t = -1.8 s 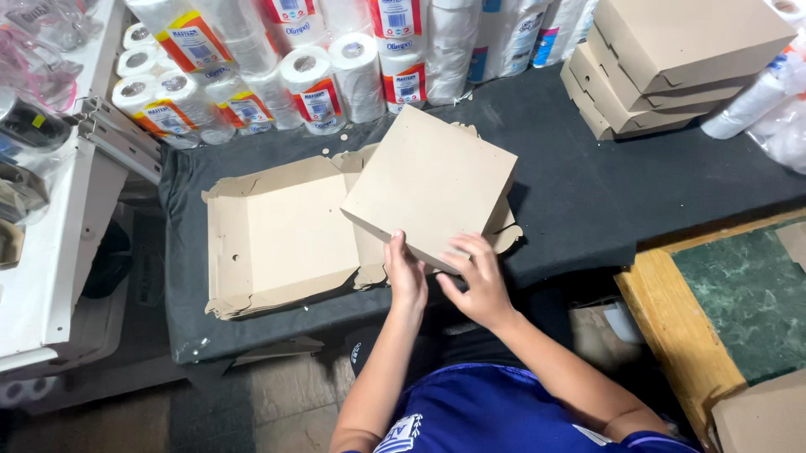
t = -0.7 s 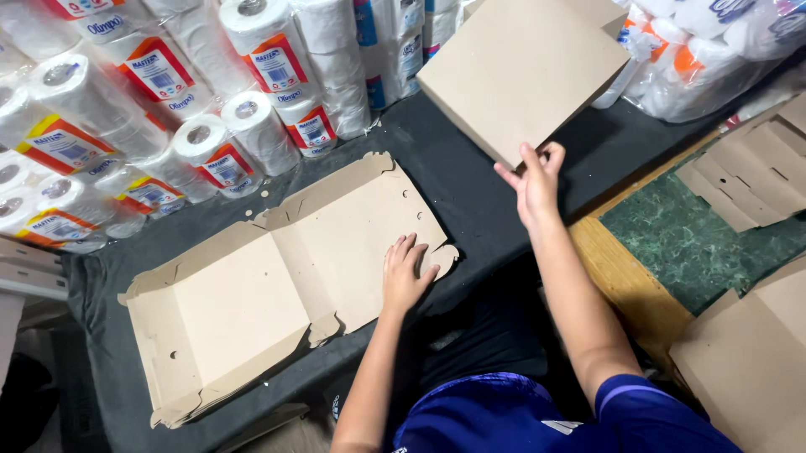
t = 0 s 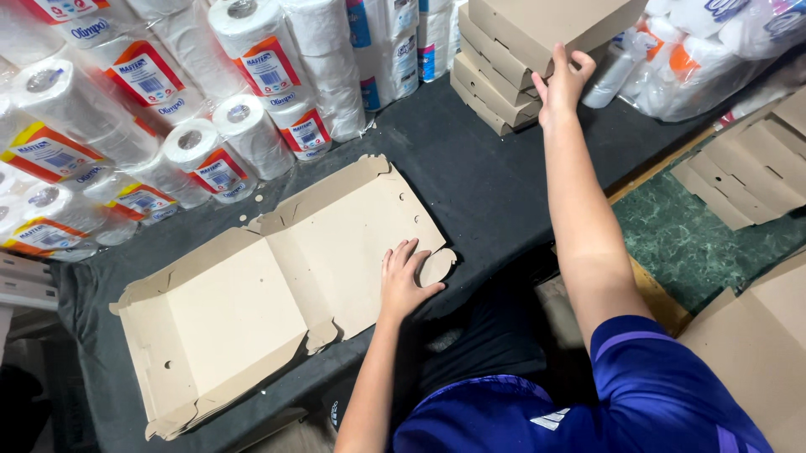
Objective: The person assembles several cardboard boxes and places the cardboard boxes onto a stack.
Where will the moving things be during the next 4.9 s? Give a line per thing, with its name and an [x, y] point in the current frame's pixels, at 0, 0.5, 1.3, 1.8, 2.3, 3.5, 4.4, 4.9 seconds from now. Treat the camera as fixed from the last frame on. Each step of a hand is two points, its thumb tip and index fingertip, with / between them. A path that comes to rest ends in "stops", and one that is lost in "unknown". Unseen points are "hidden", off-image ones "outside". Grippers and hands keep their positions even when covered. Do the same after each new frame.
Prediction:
closed brown cardboard box: [554, 23] [523, 64] stops
foldable brown cardboard box with holes: [277, 283] [277, 283] [277, 283] [280, 283] [278, 286] [277, 281] [286, 289] [279, 310]
left hand: [443, 286]/[429, 255] [443, 285]/[430, 260] [434, 276]/[426, 263] [395, 269]/[402, 262] [415, 290]/[410, 275] [387, 279]/[393, 283] [377, 300]/[336, 291] [337, 364]/[274, 356]
right hand: [560, 44]/[571, 52] [525, 90]/[545, 77] [444, 241]/[437, 227] [443, 249]/[440, 227] [405, 276]/[395, 249] [393, 282]/[405, 271] [384, 298]/[383, 281] [394, 223]/[397, 203]

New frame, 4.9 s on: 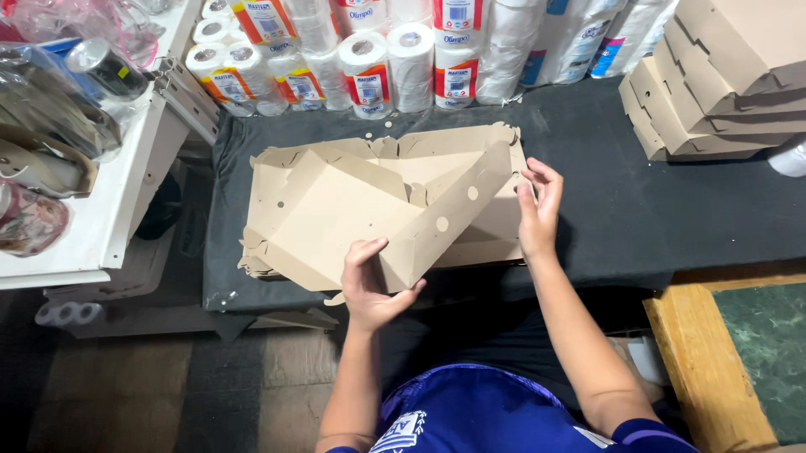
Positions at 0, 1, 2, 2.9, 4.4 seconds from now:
foldable brown cardboard box with holes: [378, 220] [371, 217] [381, 217] [408, 211] [426, 204]
left hand: [423, 276]/[381, 240] [364, 275]/[319, 239] [408, 242]/[377, 196] [437, 237]/[444, 223] [454, 237]/[424, 212]
right hand: [523, 183]/[535, 167] [489, 176]/[492, 168] [502, 178]/[499, 187] [565, 191]/[569, 184] [580, 201]/[589, 184]

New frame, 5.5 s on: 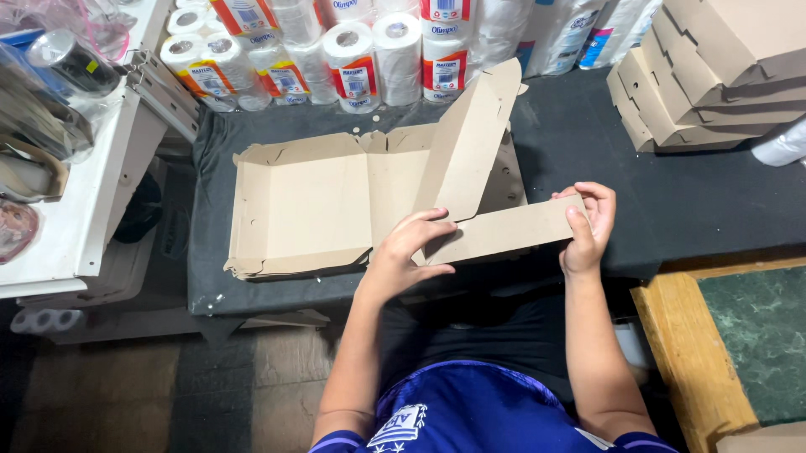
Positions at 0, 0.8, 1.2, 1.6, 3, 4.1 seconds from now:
foldable brown cardboard box with holes: [472, 201] [446, 183] [432, 164] [415, 138] [458, 189] [463, 198]
left hand: [459, 271]/[456, 227] [419, 224]/[401, 202] [363, 212]/[346, 203] [367, 222]/[360, 217] [482, 246]/[478, 207] [495, 272]/[493, 208]
right hand: [571, 206]/[583, 186] [555, 201]/[569, 180] [526, 216]/[531, 192] [516, 224]/[516, 192] [480, 242]/[494, 227] [487, 261]/[494, 235]

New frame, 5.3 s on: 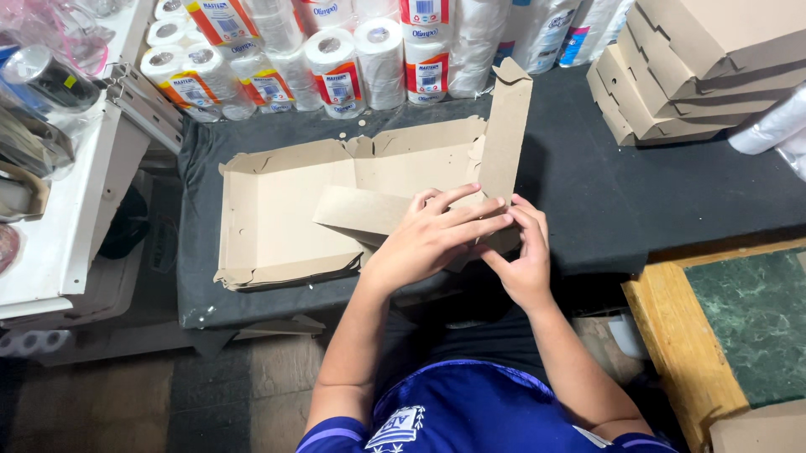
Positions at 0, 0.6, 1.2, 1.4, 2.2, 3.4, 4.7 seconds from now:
foldable brown cardboard box with holes: [453, 201] [455, 199] [453, 198] [454, 198] [451, 201] [447, 200] [440, 186]
left hand: [464, 250]/[505, 220] [475, 252]/[471, 198] [469, 246]/[455, 213] [463, 249]/[451, 214] [463, 267]/[457, 214] [465, 267]/[455, 215] [475, 241]/[487, 181]
right hand: [473, 248]/[505, 211] [489, 231]/[508, 212] [463, 242]/[477, 211] [470, 242]/[479, 215] [464, 255]/[471, 228] [463, 253]/[466, 227] [469, 239]/[477, 212]

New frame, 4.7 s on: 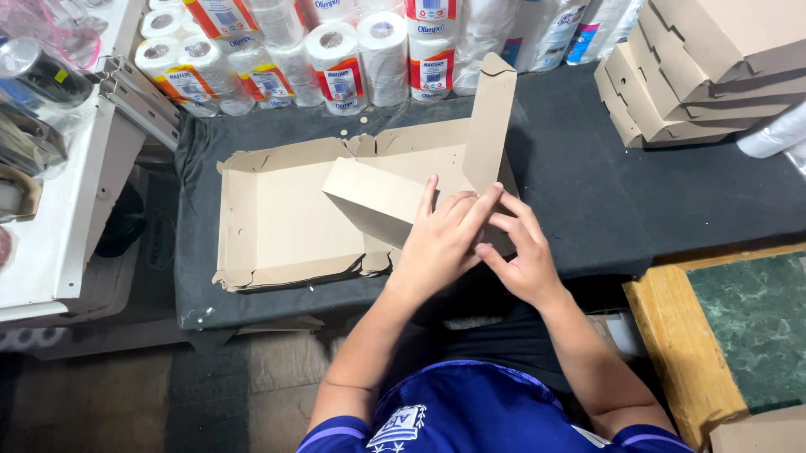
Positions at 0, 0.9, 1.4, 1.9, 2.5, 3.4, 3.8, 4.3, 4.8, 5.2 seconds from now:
foldable brown cardboard box with holes: [447, 189] [437, 183] [437, 187] [438, 191] [434, 186] [432, 183] [460, 168] [478, 183] [441, 192] [419, 205]
left hand: [482, 245]/[497, 186] [363, 212]/[385, 182] [400, 213]/[392, 179] [403, 214]/[396, 180] [410, 217]/[384, 190] [375, 186]/[356, 169] [370, 188]/[364, 176] [410, 213]/[403, 201] [357, 234]/[320, 224] [381, 253]/[351, 242]
right hand: [477, 244]/[485, 217] [536, 171]/[533, 162] [511, 195]/[524, 182] [498, 233]/[509, 198] [488, 216]/[516, 160] [502, 206]/[512, 183] [542, 182]/[563, 149] [535, 195]/[572, 157] [497, 205]/[521, 167] [456, 234]/[460, 192]

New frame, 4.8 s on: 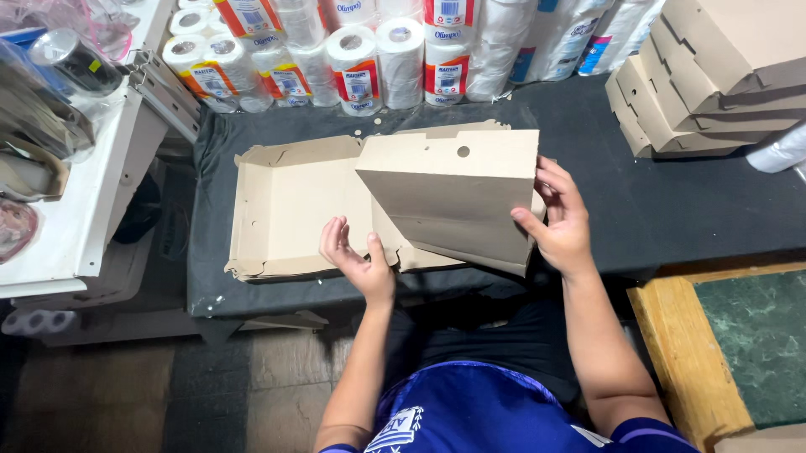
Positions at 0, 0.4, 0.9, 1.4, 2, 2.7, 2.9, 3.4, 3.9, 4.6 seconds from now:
foldable brown cardboard box with holes: [456, 195] [436, 205] [432, 209] [426, 207] [429, 207] [421, 208] [421, 208] [420, 204] [422, 201] [461, 202]
left hand: [372, 233]/[337, 222] [399, 250]/[371, 238] [414, 265]/[381, 207] [385, 255]/[333, 242] [388, 261]/[351, 227] [392, 281]/[375, 249] [393, 282]/[376, 251] [391, 271]/[374, 232] [398, 266]/[365, 215] [418, 241]/[395, 185]
right hand: [510, 210]/[536, 173] [470, 235]/[476, 194] [417, 265]/[400, 242] [395, 263]/[379, 226] [395, 264]/[379, 224] [396, 273]/[385, 233] [397, 273]/[386, 234] [399, 270]/[391, 227] [496, 188]/[512, 166] [514, 234]/[541, 181]

